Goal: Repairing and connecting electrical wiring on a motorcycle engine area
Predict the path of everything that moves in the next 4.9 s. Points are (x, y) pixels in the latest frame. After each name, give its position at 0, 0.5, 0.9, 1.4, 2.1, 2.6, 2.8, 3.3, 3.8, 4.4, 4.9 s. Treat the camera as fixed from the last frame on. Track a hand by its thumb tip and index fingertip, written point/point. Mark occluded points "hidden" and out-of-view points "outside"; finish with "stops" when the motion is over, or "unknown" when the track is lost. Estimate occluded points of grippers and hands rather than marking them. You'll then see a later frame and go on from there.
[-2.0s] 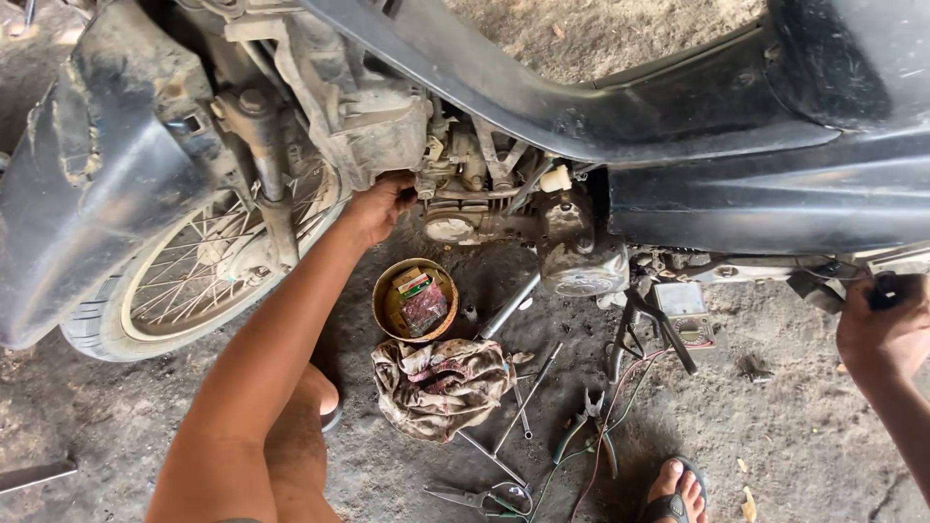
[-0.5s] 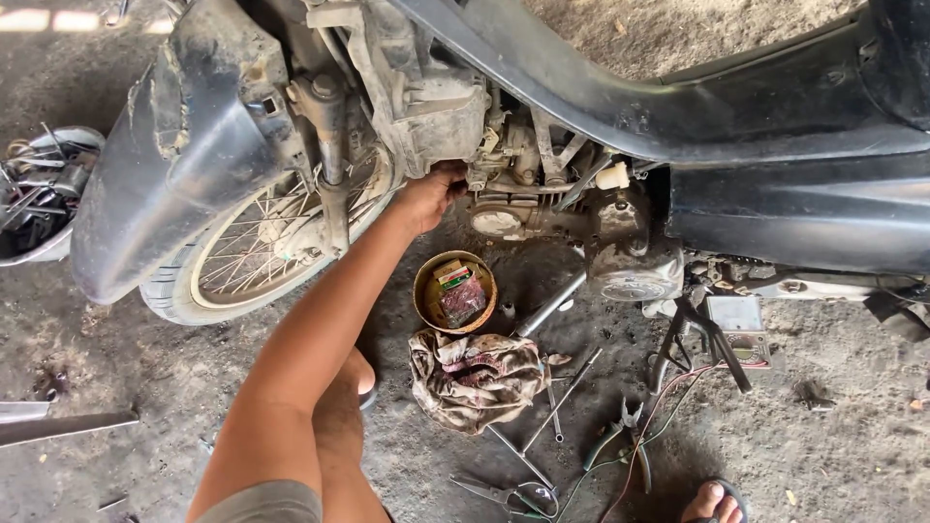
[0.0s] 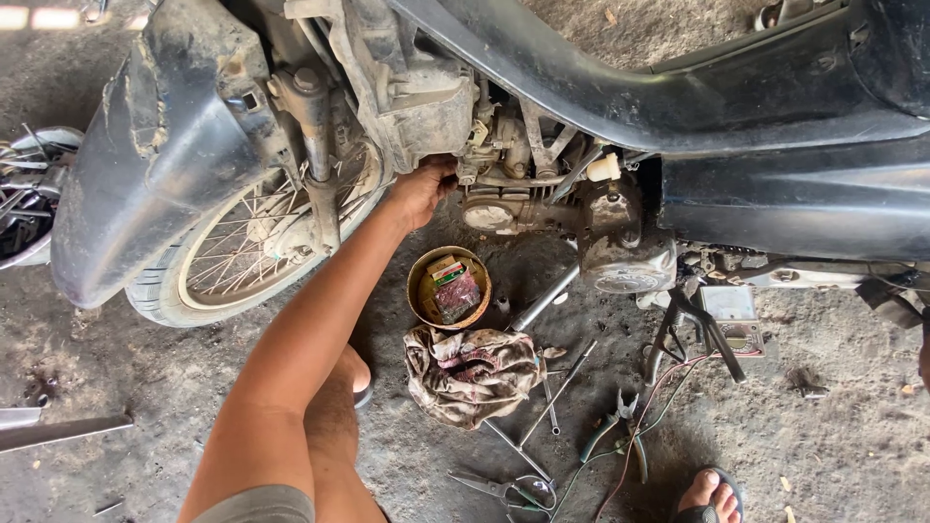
stained rag: (471, 373) (471, 373) (471, 373) (471, 373) (471, 373) (471, 373) (471, 373) (471, 373) (470, 370) (481, 383) (411, 443)
short round metal socket: hidden (752, 374) (674, 379) (676, 377) (677, 379) (672, 382) (670, 388) (660, 381) (616, 385) (573, 389) (573, 389)
left hand: (457, 163)/(451, 169) (455, 170)/(460, 167) (454, 170)/(460, 167) (454, 169)/(459, 167) (456, 163)/(460, 155) (458, 167)/(463, 159) (461, 163)/(462, 165) (482, 294)/(479, 299) (447, 384)/(441, 385) (515, 361)/(512, 344) (423, 421)/(424, 415)

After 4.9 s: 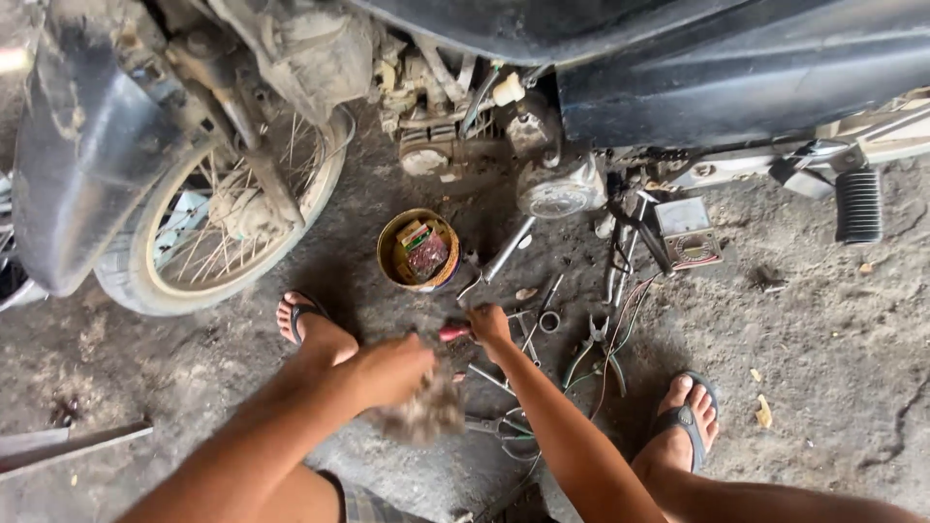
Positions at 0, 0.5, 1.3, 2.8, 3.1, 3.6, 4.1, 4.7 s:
stained rag: (421, 407) (459, 372) (451, 375) stops
red-handled screwdriver: (465, 331) (495, 326) stops
left hand: (417, 376)/(419, 372) (448, 440)/(470, 381) (454, 329)/(440, 313) (548, 250)/(536, 265) (544, 250)/(534, 265) (544, 243)/(531, 261) (541, 242)/(529, 261) (555, 247)/(546, 263)
right hand: (462, 303)/(468, 319) (470, 301)/(477, 318) (464, 288)/(468, 309) (602, 232)/(603, 231) (600, 229)/(600, 228) (594, 226)/(596, 224) (592, 229)/(595, 230) (596, 232)/(600, 216)

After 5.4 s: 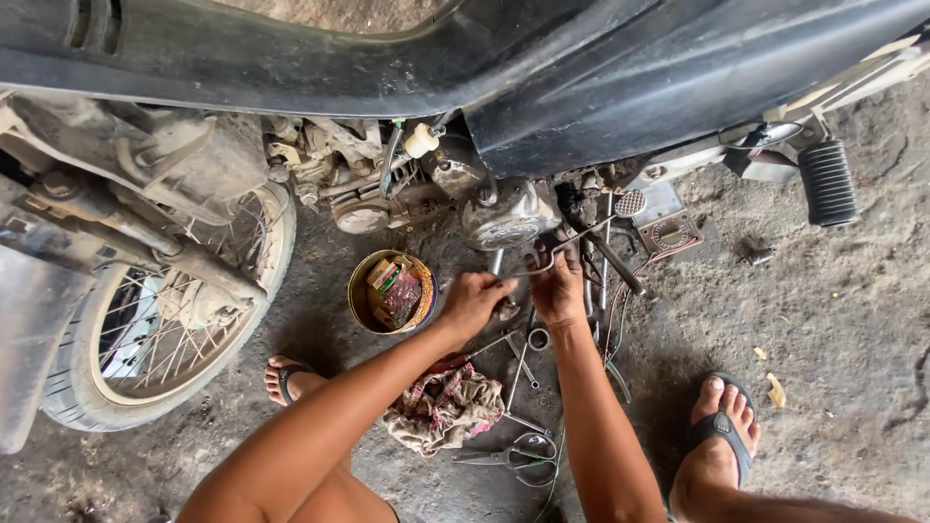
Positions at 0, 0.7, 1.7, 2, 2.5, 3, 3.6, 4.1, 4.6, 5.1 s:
stained rag: (443, 408) (443, 408) (443, 408) (443, 408) (426, 417) (438, 382) (462, 403) (478, 381) (472, 370) (472, 370)
metal gear shift pedal: (573, 240) (565, 235) (571, 238) (565, 240) (556, 238) stops
left hand: (516, 284)/(510, 305) (504, 267)/(500, 288) (504, 265)/(502, 280) (495, 265)/(493, 281) (471, 321)/(466, 327) (426, 388)/(430, 357) (433, 440)/(434, 415) (440, 434)/(444, 412) (509, 502)/(496, 469) (501, 497)/(488, 468)
right hand: (558, 252)/(559, 235) (553, 247)/(558, 235) (540, 273)/(542, 265) (476, 325)/(481, 310) (446, 421)/(448, 418) (441, 341)/(452, 346) (564, 271)/(572, 269) (550, 251)/(545, 248) (558, 233)/(556, 238) (562, 232)/(560, 229)

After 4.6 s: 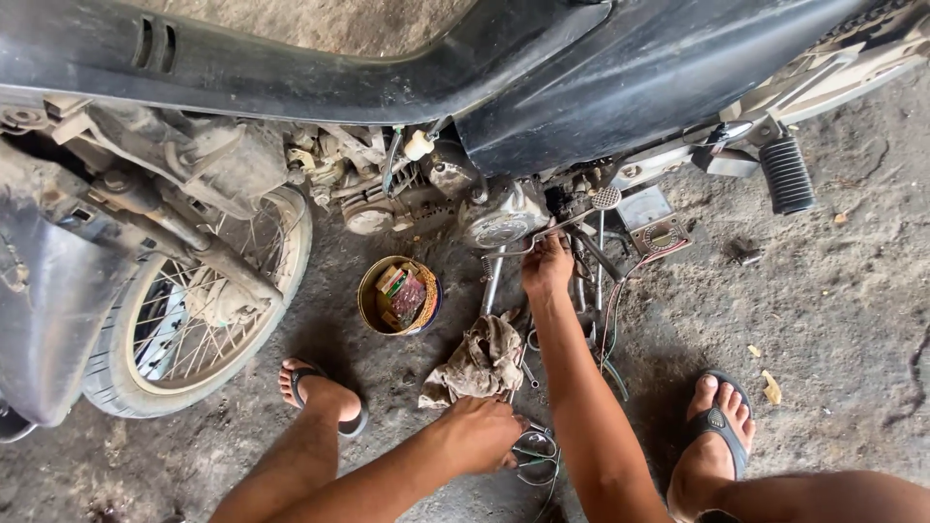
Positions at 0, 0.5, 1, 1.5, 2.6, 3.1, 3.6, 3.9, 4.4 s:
metal gear shift pedal: (549, 231) (554, 230) (558, 229) (555, 231) (552, 230) (552, 231) (556, 232) (561, 233) (568, 228)
left hand: (509, 466)/(497, 437) (501, 463)/(489, 437) (492, 459)/(480, 439) (498, 456)/(486, 433) (499, 455)/(490, 436) (502, 455)/(489, 436) (502, 452)/(488, 433) (506, 440)/(491, 427) (514, 452)/(505, 427)
right hand: (557, 227)/(555, 232) (561, 226)/(559, 224) (561, 222)/(555, 224) (557, 220)/(555, 216) (557, 221)/(554, 224) (555, 222)/(554, 223) (555, 220)/(550, 219) (561, 270)/(546, 277) (617, 199)/(605, 201)

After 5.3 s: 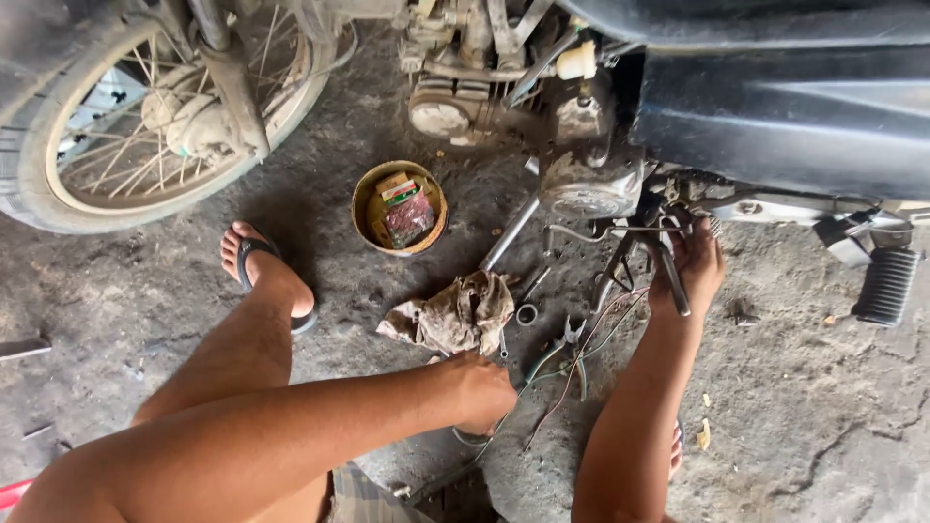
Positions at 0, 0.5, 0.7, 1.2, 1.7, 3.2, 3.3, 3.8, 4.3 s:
stained rag: (453, 315) (453, 315) (453, 315) (453, 315) (467, 321) (415, 266) (404, 271) (471, 339) (464, 333)
left hand: (483, 428)/(470, 407) (525, 290)/(550, 232) (527, 294)/(549, 235) (543, 302)/(570, 247) (474, 323)/(478, 297) (421, 209)/(405, 206) (433, 246)/(419, 238) (470, 406)/(470, 384) (468, 383)/(462, 370)
right hand: (713, 231)/(697, 218) (732, 238)/(721, 243) (731, 237)/(722, 241) (700, 286)/(682, 281) (450, 329)/(452, 320) (442, 319)/(456, 310) (482, 364)/(491, 356) (668, 302)/(664, 308) (632, 264)/(632, 263)

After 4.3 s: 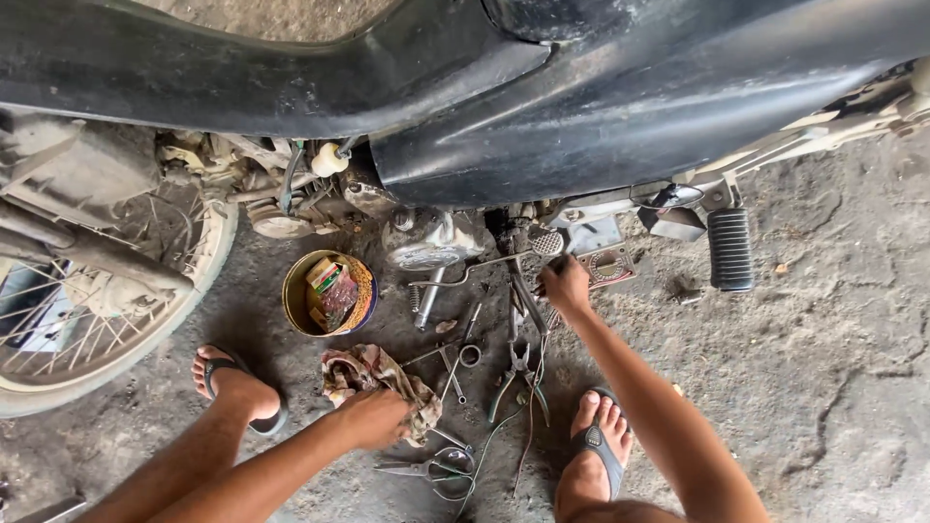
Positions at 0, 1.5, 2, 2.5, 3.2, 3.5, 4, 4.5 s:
stained rag: (378, 386) (393, 401) stops
T-handle socket wrench: (549, 279) (586, 234) (586, 241) stops
left hand: (401, 429)/(398, 417) (418, 300)/(411, 299) stops
right hand: (546, 268)/(549, 267) (649, 223)/(631, 219) (626, 231)/(620, 231) (611, 234)/(608, 231) (647, 232)/(616, 222) (625, 234)/(647, 240) (644, 225)/(649, 228) (646, 242)/(657, 247)

